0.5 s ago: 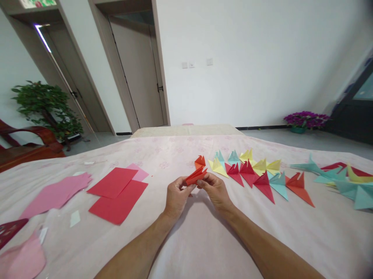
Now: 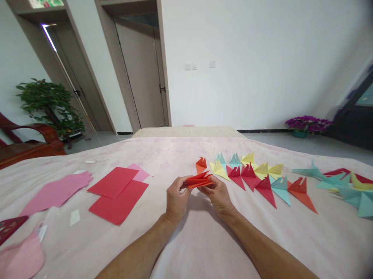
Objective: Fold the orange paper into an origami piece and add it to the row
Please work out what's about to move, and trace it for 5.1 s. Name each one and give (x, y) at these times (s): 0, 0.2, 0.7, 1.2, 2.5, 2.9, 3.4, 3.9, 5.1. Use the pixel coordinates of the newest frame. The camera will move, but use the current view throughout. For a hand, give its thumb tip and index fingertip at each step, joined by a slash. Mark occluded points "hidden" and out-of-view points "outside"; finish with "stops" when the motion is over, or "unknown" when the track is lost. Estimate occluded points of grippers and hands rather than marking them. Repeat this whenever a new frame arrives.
orange folded paper: (198, 181) (199, 181) (197, 183) (193, 204) (186, 206) (185, 205) (186, 204) (186, 204) (187, 198)
left hand: (193, 185)/(193, 178) (193, 185)/(193, 179) (190, 178)/(194, 177) (192, 190)/(196, 183) (184, 191)/(189, 192) (183, 202)/(187, 198) (182, 196)/(187, 197) (184, 197)/(187, 197) (183, 194)/(178, 189)
right hand: (197, 185)/(199, 181) (197, 185)/(199, 181) (203, 187)/(200, 176) (197, 198)/(192, 198) (194, 201)/(186, 199) (193, 200)/(186, 197) (194, 195)/(187, 196) (190, 200)/(185, 196) (192, 192)/(195, 190)

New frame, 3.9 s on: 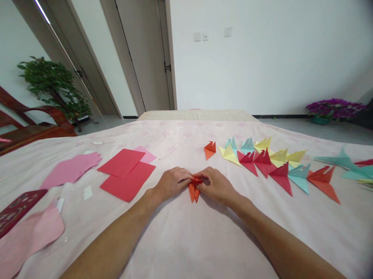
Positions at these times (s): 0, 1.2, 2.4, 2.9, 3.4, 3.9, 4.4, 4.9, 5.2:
left hand: (192, 180)/(196, 180) (192, 178)/(186, 172) (195, 185)/(195, 172) stops
right hand: (199, 184)/(193, 180) (201, 176)/(204, 174) (201, 177)/(198, 176) (200, 177)/(196, 177) (204, 174)/(194, 168) (201, 170)/(193, 166) (199, 169)/(193, 169) stops

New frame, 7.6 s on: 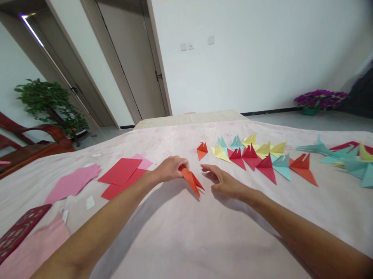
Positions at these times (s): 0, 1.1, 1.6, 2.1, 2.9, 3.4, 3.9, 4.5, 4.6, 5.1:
orange folded paper: (191, 181) (199, 188) (195, 189) (194, 190) (194, 189) (194, 187) (194, 187) (194, 188) stops
left hand: (187, 175)/(186, 172) (194, 180)/(197, 181) (189, 192)/(192, 187) (189, 190)/(192, 188) (190, 195)/(192, 187) (191, 183)/(187, 185) (190, 183)/(185, 179) (193, 189)/(192, 180) (193, 190)/(192, 178) (192, 187)/(193, 176)
right hand: (213, 187)/(202, 166) (207, 183)/(199, 185) (201, 190)/(195, 190) (200, 190)/(197, 190) (203, 190)/(199, 191) (199, 182)/(202, 184) (199, 181)/(201, 177) (198, 184)/(199, 184) (198, 184)/(198, 183) (198, 182)/(194, 177)

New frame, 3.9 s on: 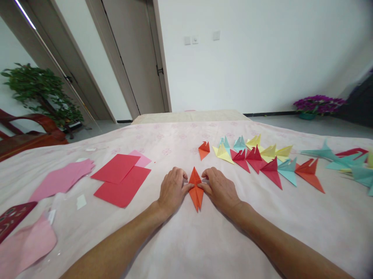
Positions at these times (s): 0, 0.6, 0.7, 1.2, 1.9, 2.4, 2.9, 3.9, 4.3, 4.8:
left hand: (191, 184)/(187, 180) (195, 191)/(194, 181) (195, 192)/(194, 179) (194, 189)/(195, 177) (194, 188)/(192, 173) (193, 185)/(192, 173) (193, 185)/(193, 173) (193, 184)/(194, 172) stops
right hand: (201, 183)/(204, 179) (200, 185)/(202, 186) (200, 186)/(200, 185) (201, 184)/(196, 178) (201, 185)/(194, 179) (202, 186)/(194, 179) (201, 187)/(194, 184) (204, 186)/(195, 179) (204, 184)/(196, 177) (207, 182)/(197, 175)

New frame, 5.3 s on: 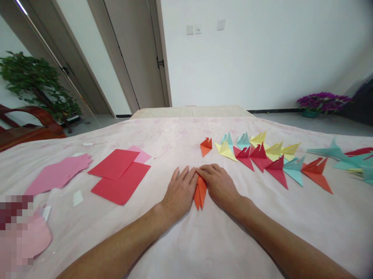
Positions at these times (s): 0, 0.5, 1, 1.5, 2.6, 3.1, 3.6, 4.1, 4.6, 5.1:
orange folded paper: (200, 191) (201, 187) (198, 183) (199, 183) (196, 187) (206, 171) (201, 171) (205, 173) (203, 171) (202, 172)
left hand: (195, 185)/(200, 173) (199, 193)/(205, 186) (202, 209)/(208, 203) (199, 215)/(209, 218) (194, 187)/(191, 176) (202, 172)/(192, 156) (199, 171)/(195, 173) (201, 174)/(197, 176) stops
right hand: (207, 178)/(196, 171) (205, 175)/(196, 175) (196, 175)/(198, 170) (201, 164)/(201, 168) (211, 174)/(208, 170) (210, 174)/(207, 174) (211, 173)/(216, 170) (212, 171)/(217, 173) (211, 171)/(214, 172) (211, 172)/(215, 175)

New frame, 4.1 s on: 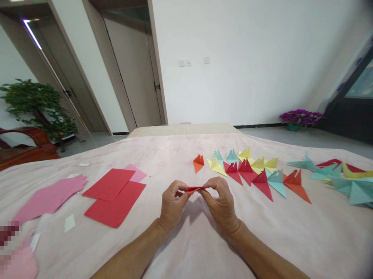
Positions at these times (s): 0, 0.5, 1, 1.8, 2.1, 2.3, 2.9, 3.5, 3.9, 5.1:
left hand: (192, 190)/(189, 192) (193, 187)/(189, 190) (192, 188)/(187, 190) (195, 192)/(195, 189) (197, 192)/(196, 189) (196, 193)/(196, 190) (189, 193)/(192, 184) (188, 191)/(191, 183) (196, 194)/(195, 183) (196, 192)/(190, 191)
right hand: (201, 187)/(205, 188) (200, 186)/(203, 188) (201, 187)/(204, 190) (200, 185)/(200, 188) (197, 185)/(200, 188) (198, 184)/(200, 188) (198, 186)/(198, 188) (197, 186)/(197, 187) (196, 186)/(196, 187) (196, 190)/(196, 192)

